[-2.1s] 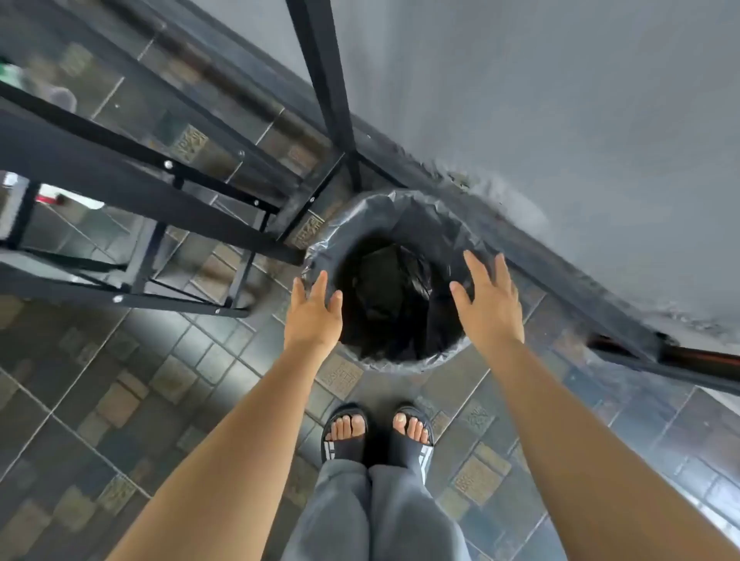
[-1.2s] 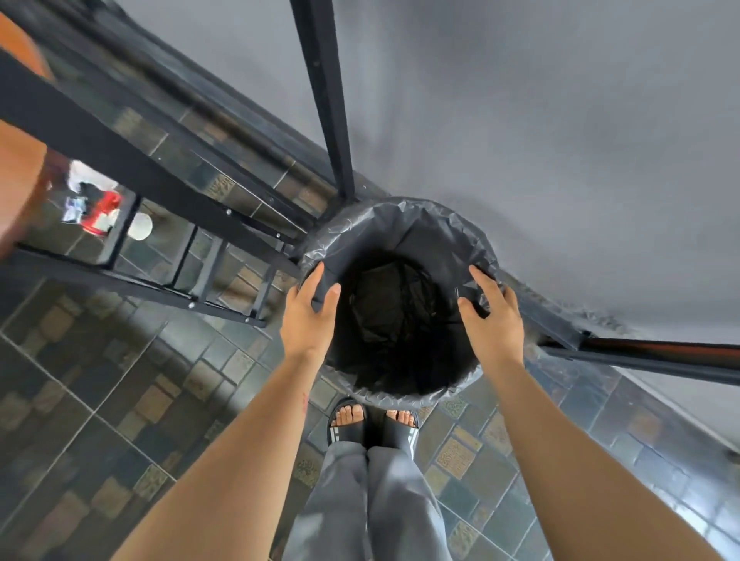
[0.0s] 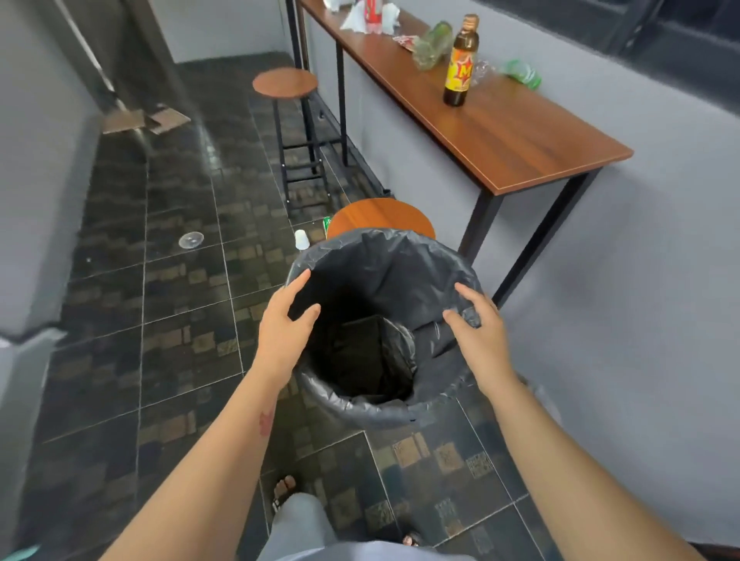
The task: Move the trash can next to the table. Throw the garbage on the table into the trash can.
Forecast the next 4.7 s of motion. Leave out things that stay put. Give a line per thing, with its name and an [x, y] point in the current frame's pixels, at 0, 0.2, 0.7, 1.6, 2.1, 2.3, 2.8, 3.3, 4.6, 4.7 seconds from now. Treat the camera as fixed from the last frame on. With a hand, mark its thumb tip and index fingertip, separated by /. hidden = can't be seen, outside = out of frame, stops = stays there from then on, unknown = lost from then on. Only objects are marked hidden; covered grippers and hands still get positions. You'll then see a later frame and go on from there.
trash can with black liner: [384, 326] [311, 281] [243, 185] [310, 115] [323, 118] [326, 118] [328, 116] [322, 116] [302, 104] [306, 105]
brown glass bottle with yellow label: [461, 64] [461, 64] [461, 64] [461, 64] [461, 64] [461, 64] [466, 64] [364, 70] [317, 153] [317, 153]
left hand: [316, 305]/[307, 269] [236, 263]/[233, 225] [175, 166]/[174, 129] [278, 91]/[288, 68] [306, 84]/[319, 66] [309, 82]/[322, 63] [307, 81]/[321, 63] [302, 80]/[315, 62] [289, 67]/[302, 52] [293, 69]/[305, 54]
right hand: [448, 308]/[454, 280] [371, 261]/[380, 237] [298, 167]/[311, 151] [349, 110]/[366, 104] [356, 89]/[381, 77] [396, 68]/[431, 53] [444, 76]/[469, 79] [347, 79]/[367, 67] [344, 61]/[365, 41] [363, 51]/[388, 28]

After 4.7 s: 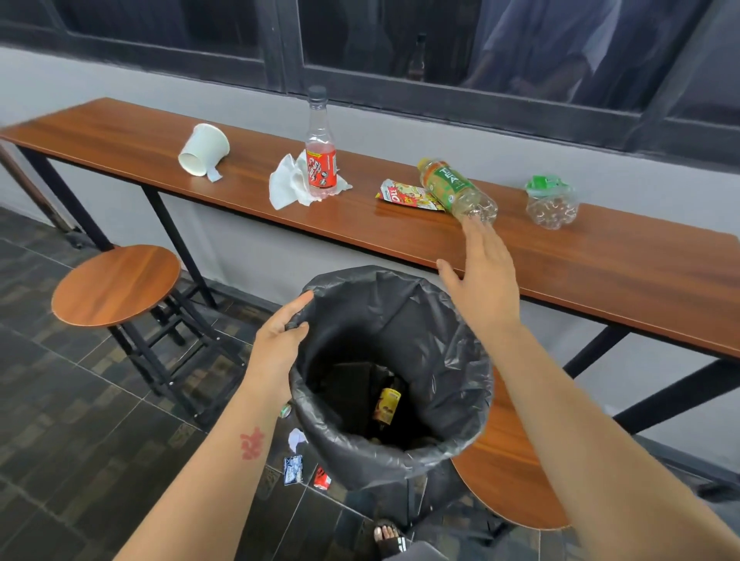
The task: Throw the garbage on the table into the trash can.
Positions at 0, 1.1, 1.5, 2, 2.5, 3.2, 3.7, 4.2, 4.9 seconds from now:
trash can with black liner: [391, 374] [385, 358] [377, 362] [378, 375] [392, 365] [382, 344] [380, 355] [399, 375] [437, 380]
green-label tea bottle: [458, 193] [475, 200] [427, 246] [380, 350] [329, 369] stops
colorful snack wrapper: [409, 196] [409, 196] [409, 196] [409, 196] [409, 196] [407, 198] [373, 262] [291, 349] [291, 349]
left hand: [305, 325]/[312, 292] [301, 316]/[310, 283] [292, 322]/[298, 288] [294, 333]/[296, 295] [306, 322]/[309, 288] [306, 310]/[313, 278] [303, 314]/[308, 279] [320, 326]/[324, 289] [365, 315]/[376, 284]
right hand: [442, 258]/[470, 217] [483, 227]/[504, 196] [458, 288]/[473, 250] [401, 367]/[396, 330] [394, 338]/[388, 320] [427, 214]/[425, 210] [414, 288]/[396, 262] [395, 385]/[401, 353] [524, 227]/[554, 202]

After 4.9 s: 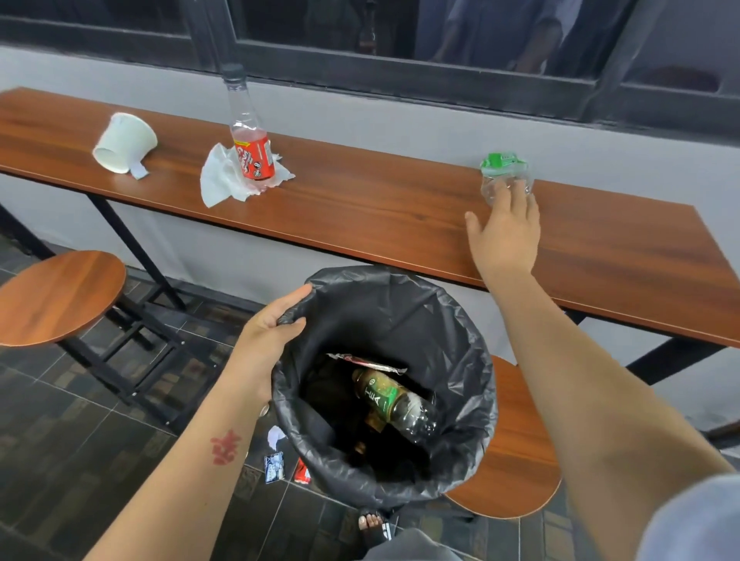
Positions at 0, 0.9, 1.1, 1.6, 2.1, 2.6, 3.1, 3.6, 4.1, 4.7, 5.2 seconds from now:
trash can with black liner: [384, 385] [358, 365] [331, 376] [227, 398] [219, 329] [204, 301] [181, 307] [173, 317] [171, 319] [169, 309] [167, 301]
crushed clear bottle with green cap: [506, 176] [425, 182] [356, 228] [278, 332] [267, 314] stops
clear bottle with red label: [250, 135] [250, 135] [250, 135] [250, 135] [250, 135] [269, 135] [303, 129] [246, 305] [253, 354] [254, 378] [254, 378]
crumpled white tissue: [236, 175] [236, 175] [236, 175] [236, 175] [236, 175] [236, 175] [236, 175] [236, 175] [236, 175] [236, 175] [223, 163]
left hand: [304, 321]/[314, 286] [273, 327]/[277, 288] [237, 347]/[236, 307] [111, 387]/[98, 344] [119, 315]/[109, 278] [115, 279]/[110, 245] [93, 278]/[95, 244] [78, 288]/[76, 252] [77, 288]/[76, 253] [91, 278]/[85, 241] [88, 277]/[79, 239]
right hand: [474, 212]/[504, 183] [426, 226]/[435, 193] [372, 282]/[382, 241] [262, 392]/[266, 344] [232, 320]/[228, 292] [218, 153]/[261, 125] [227, 140]/[260, 123] [172, 314]/[182, 276] [168, 343]/[164, 314] [192, 187]/[210, 140] [219, 175]/[228, 168]

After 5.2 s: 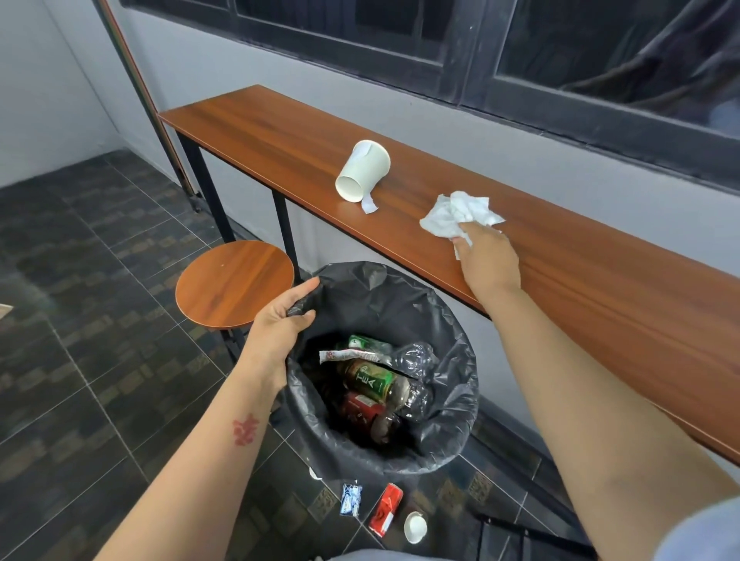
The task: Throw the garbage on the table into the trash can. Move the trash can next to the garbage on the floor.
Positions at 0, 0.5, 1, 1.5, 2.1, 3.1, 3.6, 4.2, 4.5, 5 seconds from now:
trash can with black liner: [380, 369] [360, 364] [331, 365] [301, 338] [294, 329] [303, 329] [291, 344] [279, 390] [285, 428] [279, 493]
crumpled white tissue: [459, 216] [352, 337] [241, 480] stops
white paper cup with tag: [362, 171] [362, 171] [362, 171] [360, 170] [368, 162] [294, 325] [228, 497] stops
left hand: [312, 317]/[319, 278] [285, 311]/[289, 274] [252, 318]/[255, 280] [225, 298]/[225, 262] [225, 290]/[223, 254] [226, 292]/[225, 259] [214, 307]/[206, 271] [197, 377]/[184, 338] [204, 432]/[186, 398] [214, 515]/[196, 490]
right hand: [461, 234]/[465, 225] [372, 370]/[358, 347] [328, 352]/[331, 321] [327, 191]/[378, 158] [325, 158]/[388, 150] [288, 348]/[299, 298] [353, 334]/[381, 303] [344, 356]/[365, 326] [345, 391]/[359, 358] [324, 452]/[331, 422]

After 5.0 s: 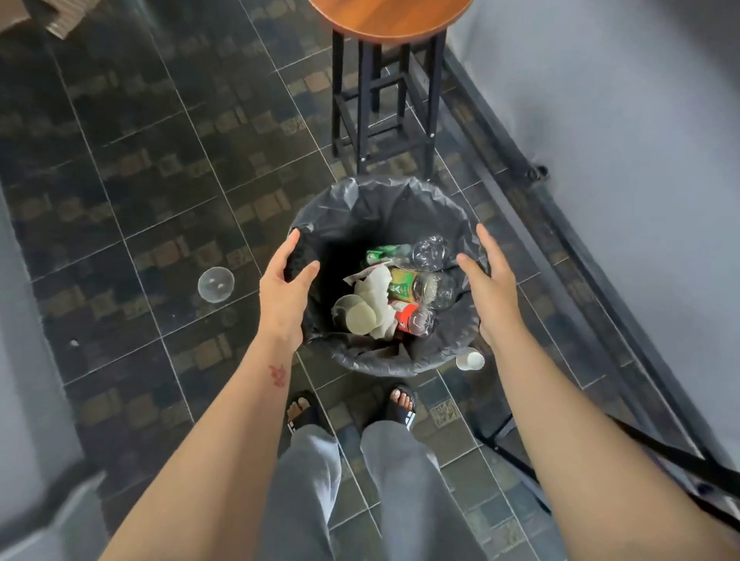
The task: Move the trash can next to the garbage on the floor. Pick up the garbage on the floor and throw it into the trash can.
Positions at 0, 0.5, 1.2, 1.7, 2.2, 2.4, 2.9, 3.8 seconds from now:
trash can with black liner: [387, 275] [335, 280] [318, 238] stops
green soda can: hidden [429, 243] [429, 243] [429, 243] [429, 243] [429, 243] [429, 239] [370, 214]
white paper cup: [394, 275] [394, 275] [394, 275] [394, 275] [394, 275] [394, 275] [396, 268] [329, 247]
left hand: [316, 266]/[299, 232] [288, 279]/[273, 260] [283, 234]/[265, 220] [311, 238]/[298, 222] [403, 268]/[399, 246] [405, 274]/[400, 250] [399, 275]/[399, 254] [334, 252]/[320, 239]
right hand: [460, 252]/[480, 221] [374, 264]/[383, 243] [350, 232]/[361, 211] [370, 237]/[381, 220] [425, 255]/[440, 238] [427, 257]/[444, 238] [429, 257]/[441, 241] [373, 241]/[382, 221]

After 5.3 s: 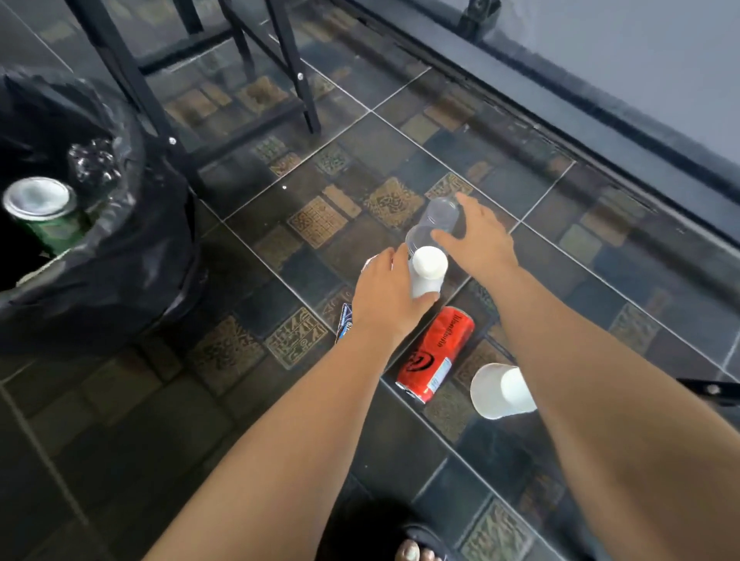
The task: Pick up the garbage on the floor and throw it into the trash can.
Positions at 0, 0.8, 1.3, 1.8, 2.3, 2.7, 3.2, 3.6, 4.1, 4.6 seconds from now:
white paper cup: [427, 271] [401, 226] [120, 110] outside [4, 252] stops
clear plastic cup: [435, 224] [442, 171] [193, 57] [65, 152] [65, 185] [65, 209] stops
blue gum packet: [345, 322] [345, 322] [345, 322] [345, 322] [345, 322] [345, 322] [362, 322] [346, 308] [197, 200] outside
small crumpled white paper: [379, 279] [379, 279] [379, 279] [379, 279] [379, 279] [379, 279] [380, 284] [380, 273] [296, 172] [50, 114]
left hand: [435, 291]/[401, 245] [412, 238]/[384, 206] [80, 129]/outside outside [41, 211]/[2, 179] [317, 268]/[294, 234] [379, 338]/[339, 312] [351, 322]/[334, 306] [194, 216]/[171, 188] outside
right hand: [434, 231]/[459, 195] [441, 165]/[474, 139] [174, 46]/outside [36, 171]/[63, 115] [164, 157]/[190, 132] [371, 252]/[382, 217] [383, 290]/[369, 265] [390, 274]/[380, 261] [283, 185]/[285, 143] [20, 127]/[46, 103]

